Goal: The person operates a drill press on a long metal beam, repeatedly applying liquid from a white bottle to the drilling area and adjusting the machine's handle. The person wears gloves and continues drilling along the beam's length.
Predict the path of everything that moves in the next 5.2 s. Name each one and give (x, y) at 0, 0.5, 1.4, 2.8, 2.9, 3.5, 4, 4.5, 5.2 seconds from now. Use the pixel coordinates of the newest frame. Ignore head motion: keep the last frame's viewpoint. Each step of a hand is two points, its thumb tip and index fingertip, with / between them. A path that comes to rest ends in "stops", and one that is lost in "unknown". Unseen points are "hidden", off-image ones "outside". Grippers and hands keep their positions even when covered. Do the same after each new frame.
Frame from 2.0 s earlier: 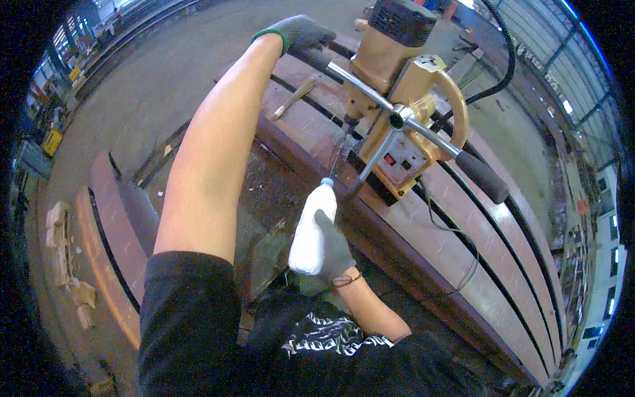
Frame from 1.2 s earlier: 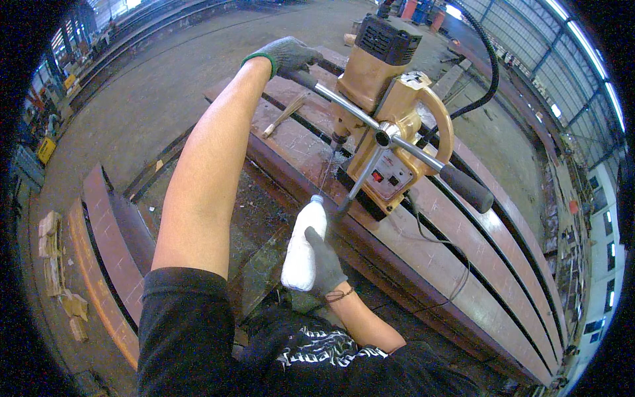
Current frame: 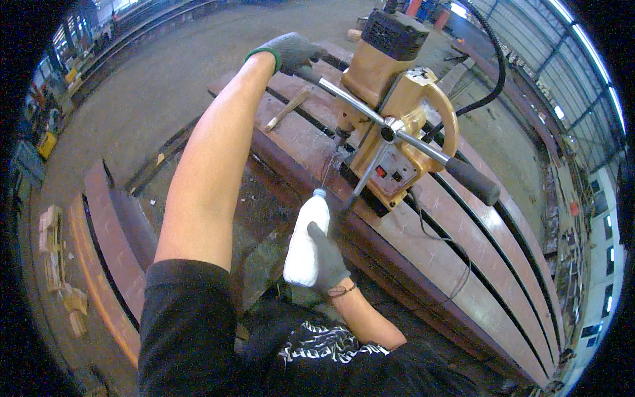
left hand: (313, 72)/(325, 57) (326, 64)/(323, 55) (329, 45)/(320, 45) (326, 54)/(308, 63) (326, 54)/(309, 64) (325, 53)/(308, 62) (326, 58)/(316, 64) (326, 58)/(317, 63) (322, 62)/(310, 65)
right hand: (311, 227)/(300, 231) (313, 226)/(302, 231) (324, 217)/(308, 221) (316, 224)/(305, 228) stops

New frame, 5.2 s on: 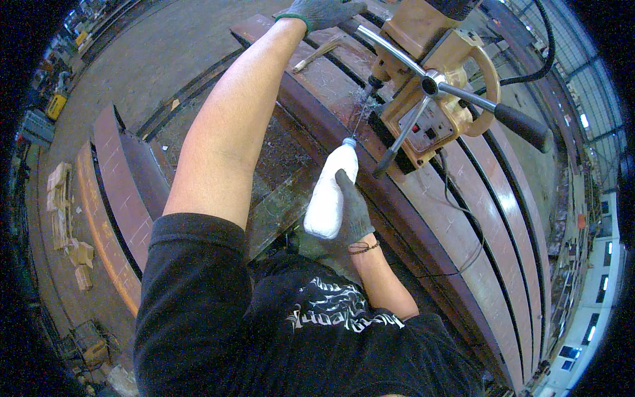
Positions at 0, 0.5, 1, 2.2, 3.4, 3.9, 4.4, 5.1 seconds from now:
white plastic bottle: (330, 191) (332, 189) (335, 191) (404, 235) (501, 280) stops
wooden-handled brush: (316, 55) (316, 55) (316, 55) (316, 55) (316, 55) (316, 55) (323, 53) (348, 97)
left hand: (364, 6)/(349, 9) (361, 14)/(352, 10) (367, 20)/(357, 14) (409, 4)/outside (406, 192)/(418, 177) (395, 208)/(413, 196) (309, 64)/(306, 61) (339, 126)/(337, 115)
right hand: (339, 173)/(325, 178) (344, 172)/(326, 175) (349, 169)/(328, 175) (396, 240)/(412, 222) (431, 151)/(470, 151) (430, 137)/(445, 134) (392, 136)/(402, 137) (387, 132)/(392, 132)

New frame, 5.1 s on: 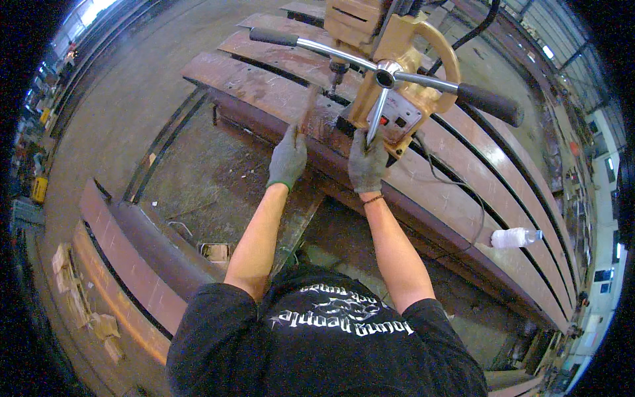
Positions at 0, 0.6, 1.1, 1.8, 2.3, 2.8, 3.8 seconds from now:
wooden-handled brush: (308, 109) (324, 142) (315, 123) (217, 91) (330, 171) (292, 109) (261, 107)
left hand: (308, 141)/(303, 130) (301, 164)/(299, 150) (285, 140)/(286, 133) (232, 106)/(232, 95) (306, 186)/(316, 169) (266, 126)/(267, 116) (206, 53)/(192, 57)
right hand: (359, 132)/(364, 131) (360, 132)/(367, 130) (360, 132)/(366, 131) (364, 133)/(371, 132) (366, 134)/(375, 135) (367, 133)/(375, 134) (388, 148)/(399, 148)

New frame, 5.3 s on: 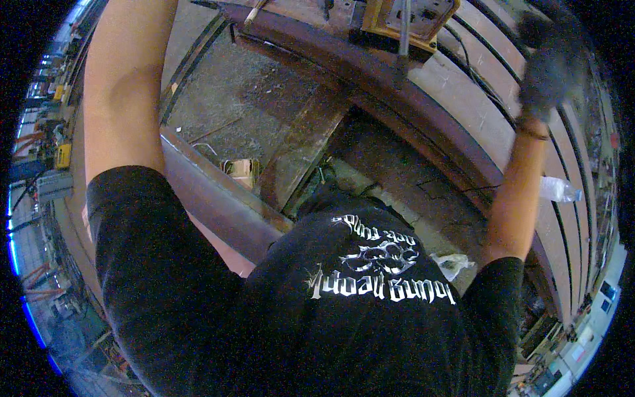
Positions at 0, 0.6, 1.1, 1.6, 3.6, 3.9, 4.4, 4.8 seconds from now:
gold magnetic drill press with three-spoke feed handle: (404, 14) (400, 22) (406, 29) (407, 11) (416, 5) (414, 7) (408, 6) (409, 3)
right hand: (502, 28)/(505, 18) (437, 55)/(446, 31) (490, 51)/(496, 26) (495, 40)/(495, 17) (507, 42)/(504, 20) (518, 40)/(517, 18) (488, 56)/(500, 47) (326, 51)/(334, 50)

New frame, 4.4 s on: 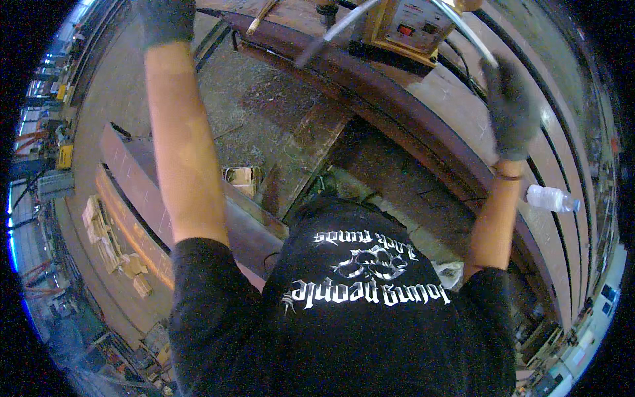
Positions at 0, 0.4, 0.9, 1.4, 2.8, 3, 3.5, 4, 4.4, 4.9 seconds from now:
white plastic bottle: (551, 199) (551, 199) (551, 199) (551, 199) (500, 184) (440, 171) (365, 151) (348, 146) stops
gold magnetic drill press with three-spoke feed handle: (409, 16) (410, 13) (418, 3) outside outside outside outside outside stops
right hand: (488, 67)/(500, 58) (326, 62)/(334, 60) (401, 91)/(409, 81) (548, 127)/(544, 116) (506, 185)/(496, 176) (442, 173)/(438, 162) (359, 147)/(358, 142) (342, 140)/(340, 140) stops

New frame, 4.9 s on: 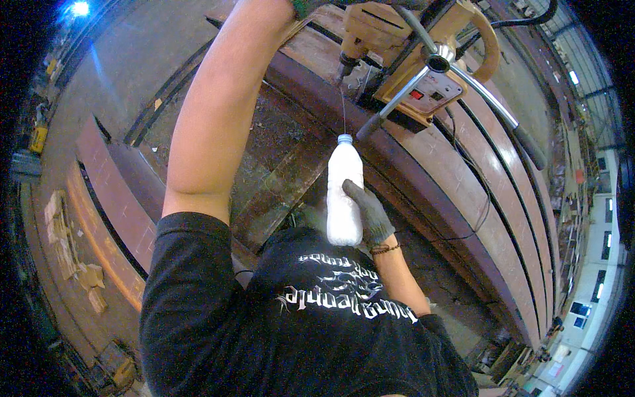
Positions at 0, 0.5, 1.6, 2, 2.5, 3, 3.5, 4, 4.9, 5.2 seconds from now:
white plastic bottle: (344, 192) (347, 191) (361, 196) (365, 196) (368, 195) (365, 198) (358, 195) (359, 194) (367, 194) (368, 195)
gold magnetic drill press with three-spoke feed handle: (439, 62) (440, 62) (453, 67) (454, 66) (455, 67) (443, 63) (453, 68) stops
left hand: outside outside outside outside outside outside outside outside outside/(348, 2) outside/(347, 3)
right hand: (346, 183)/(334, 187) (346, 184)/(335, 188) (350, 183)/(337, 186) (349, 181)/(337, 183) (351, 180)/(338, 186) (347, 182)/(335, 186) (355, 177)/(343, 183) (359, 174)/(345, 179) (351, 182)/(339, 182) (350, 179)/(339, 187)

